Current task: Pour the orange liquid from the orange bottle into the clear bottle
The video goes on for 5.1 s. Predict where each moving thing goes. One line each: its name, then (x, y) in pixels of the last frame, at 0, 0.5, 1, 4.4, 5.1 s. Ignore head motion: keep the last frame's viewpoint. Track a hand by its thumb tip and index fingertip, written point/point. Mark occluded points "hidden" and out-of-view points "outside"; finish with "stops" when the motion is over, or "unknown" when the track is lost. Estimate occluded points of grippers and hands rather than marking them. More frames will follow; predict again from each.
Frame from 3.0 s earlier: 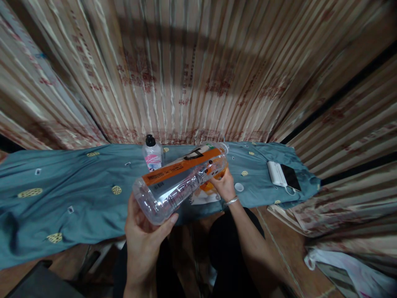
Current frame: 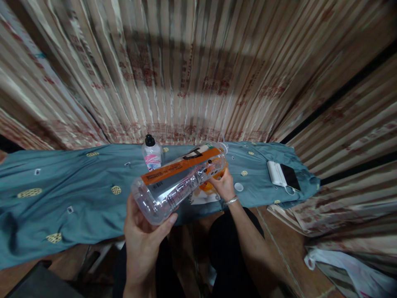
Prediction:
right hand: (204, 174)/(216, 166) (204, 174)/(216, 166) (204, 174)/(215, 166) (272, 174)/(282, 160) (204, 173)/(223, 155)

